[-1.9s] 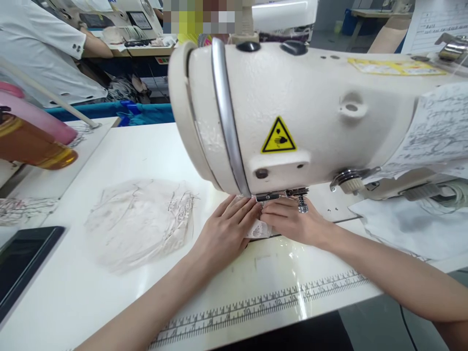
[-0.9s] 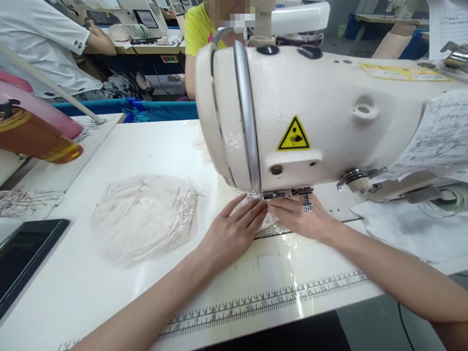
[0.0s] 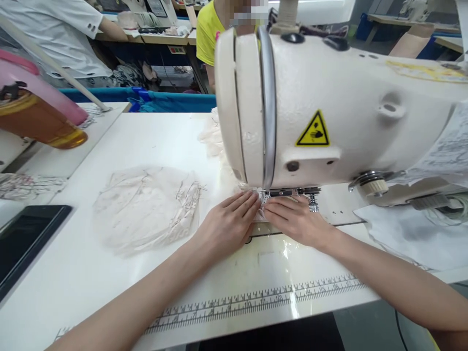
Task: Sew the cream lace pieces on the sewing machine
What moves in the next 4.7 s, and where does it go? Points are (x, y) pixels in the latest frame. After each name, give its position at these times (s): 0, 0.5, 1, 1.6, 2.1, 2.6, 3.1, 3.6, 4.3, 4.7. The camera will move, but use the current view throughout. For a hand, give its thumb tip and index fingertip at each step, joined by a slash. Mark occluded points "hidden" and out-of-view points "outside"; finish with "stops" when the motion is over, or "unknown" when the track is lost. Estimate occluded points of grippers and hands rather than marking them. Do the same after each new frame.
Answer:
cream lace piece: (249, 202) (251, 200) (251, 199) (243, 197) (241, 194) (243, 200) (241, 199) (244, 203) stops
left hand: (255, 218)/(261, 204) (257, 219)/(264, 203) (260, 218)/(265, 202) (260, 218)/(267, 209) (259, 216)/(261, 211) (249, 218)/(253, 223) (257, 228)/(268, 204) (245, 221)/(264, 203) (258, 226)/(264, 201) (260, 225)/(266, 200)
right hand: (277, 212)/(264, 215) (282, 208)/(271, 210) (286, 205)/(272, 205) (287, 204)/(272, 201) (281, 206)/(267, 209) (266, 228)/(263, 228) (265, 233)/(262, 236) (260, 233)/(258, 237) (275, 223)/(267, 230) (286, 211)/(278, 223)

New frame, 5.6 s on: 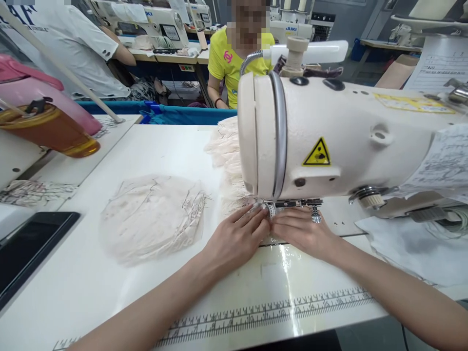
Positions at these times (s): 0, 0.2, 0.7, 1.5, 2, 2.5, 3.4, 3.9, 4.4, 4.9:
cream lace piece: (241, 202) (239, 201) (237, 196) (238, 198) (238, 196) (238, 196) (238, 192) (239, 190) (235, 190) (235, 190)
cream lace piece: (154, 217) (154, 217) (154, 217) (154, 217) (154, 217) (154, 217) (154, 217) (154, 217) (154, 217) (167, 212)
left hand: (264, 231)/(270, 225) (263, 229)/(266, 223) (255, 223)/(262, 216) (265, 231)/(270, 212) (265, 229)/(269, 211) (265, 228)/(269, 210) (267, 228)/(266, 208) (267, 231)/(264, 204) (206, 207)/(207, 210) (167, 221)/(172, 227)
right hand: (280, 227)/(273, 232) (277, 228)/(268, 232) (275, 225)/(266, 228) (278, 217)/(269, 212) (290, 217)/(275, 209) (277, 223)/(269, 212) (274, 227)/(268, 207) (280, 213)/(278, 208) (283, 210)/(283, 211) (287, 209)/(280, 205)

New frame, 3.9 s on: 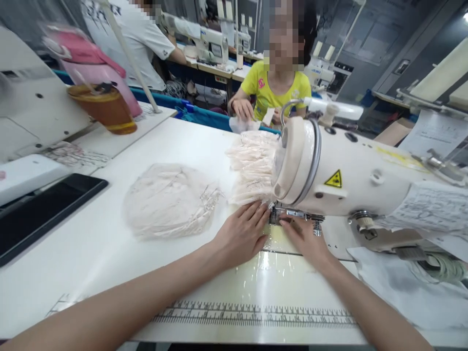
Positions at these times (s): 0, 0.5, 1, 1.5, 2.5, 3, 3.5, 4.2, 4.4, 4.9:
cream lace piece: (171, 200) (171, 200) (181, 200) (178, 200) (247, 270) (253, 263) (255, 262) (254, 259) (254, 259) (249, 239)
left hand: (269, 236)/(270, 211) (225, 201)/(223, 205) (190, 205)/(190, 213) (168, 187)/(163, 192) (273, 230)/(269, 223) (277, 245)/(284, 227) (274, 240)/(280, 223) (274, 238)/(280, 221) (275, 238)/(279, 220) (260, 300)/(266, 287)
right hand: (283, 222)/(281, 217) (287, 220)/(284, 222) (289, 220)/(283, 215) (289, 222)/(283, 216) (296, 216)/(290, 221) (291, 225)/(278, 221) (287, 227)/(275, 218) (291, 225)/(276, 217) (292, 223)/(280, 223) (290, 238)/(281, 241)

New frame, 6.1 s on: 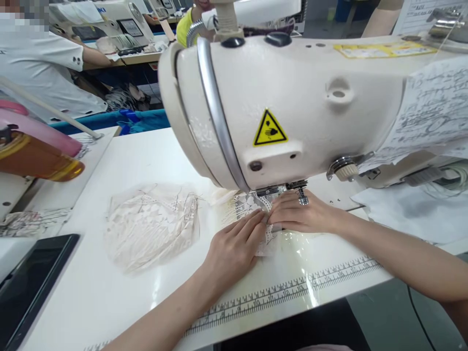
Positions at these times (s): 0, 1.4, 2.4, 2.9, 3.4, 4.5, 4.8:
cream lace piece: (245, 214) (239, 210) (233, 206) (234, 202) (236, 201) (231, 199) (231, 198)
left hand: (253, 238)/(268, 224) (248, 229)/(257, 218) (257, 224)/(262, 203) (261, 221)/(266, 201) (252, 221)/(265, 206) (260, 221)/(261, 202) (261, 220)/(261, 201)
right hand: (275, 223)/(271, 221) (267, 219)/(260, 225) (276, 207)/(265, 212) (276, 201)/(268, 206) (277, 199)/(265, 203) (272, 212)/(265, 216) (274, 206)/(267, 208)

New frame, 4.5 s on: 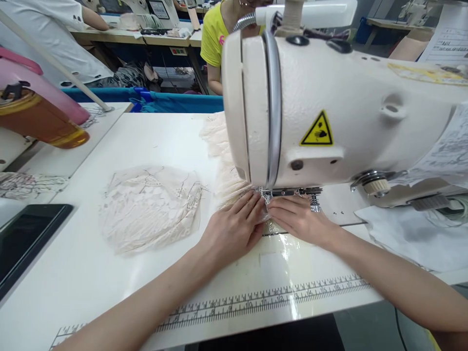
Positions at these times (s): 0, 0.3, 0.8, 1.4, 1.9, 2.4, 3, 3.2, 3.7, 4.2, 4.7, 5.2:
cream lace piece: (238, 195) (238, 193) (238, 192) (236, 193) (235, 192) (234, 188) (233, 188) (233, 188) (233, 188) (234, 186) (232, 185) (234, 178)
left hand: (263, 221)/(266, 202) (265, 220)/(267, 201) (264, 219)/(271, 204) (258, 215)/(263, 212) (258, 217)/(265, 204) (258, 216)/(264, 203) (260, 218)/(267, 201) (261, 216)/(267, 200) (256, 219)/(267, 205) (259, 217)/(265, 201) (260, 215)/(265, 199) (260, 214)/(261, 195)
right hand: (277, 214)/(268, 217) (280, 208)/(272, 209) (284, 204)/(273, 207) (275, 214)/(265, 216) (278, 213)/(266, 218) (279, 210)/(267, 215) (283, 204)/(272, 205) (286, 201)/(271, 206) (276, 213)/(270, 206) (271, 217)/(266, 202) (272, 213)/(268, 198) (281, 206)/(278, 202)

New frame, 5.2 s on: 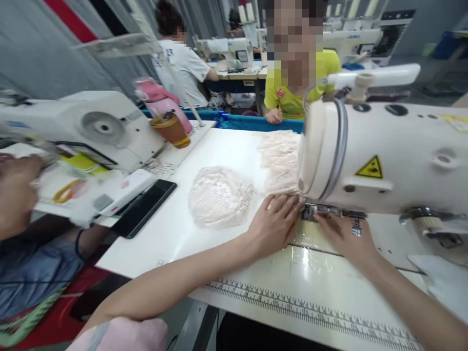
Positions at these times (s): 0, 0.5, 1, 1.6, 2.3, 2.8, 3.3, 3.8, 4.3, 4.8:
cream lace piece: (220, 196) (220, 196) (202, 189) (297, 258) (288, 244) (288, 239) (290, 235) (288, 233) (278, 222) (289, 218)
left hand: (297, 222)/(301, 206) (258, 188)/(264, 170) (173, 171)/(196, 182) (308, 256)/(311, 246) (298, 230)/(310, 215) (296, 226)/(308, 211) (298, 226)/(313, 213) (297, 225)/(311, 212) (270, 266)/(286, 256) (284, 214)/(295, 221)
right hand: (319, 219)/(316, 215) (319, 222)/(320, 218) (319, 221)/(317, 215) (324, 225)/(308, 221) (324, 222)/(313, 222) (325, 219)/(312, 219) (324, 220)/(313, 220) (324, 220)/(312, 222) (328, 228)/(312, 226) (315, 226)/(308, 228)

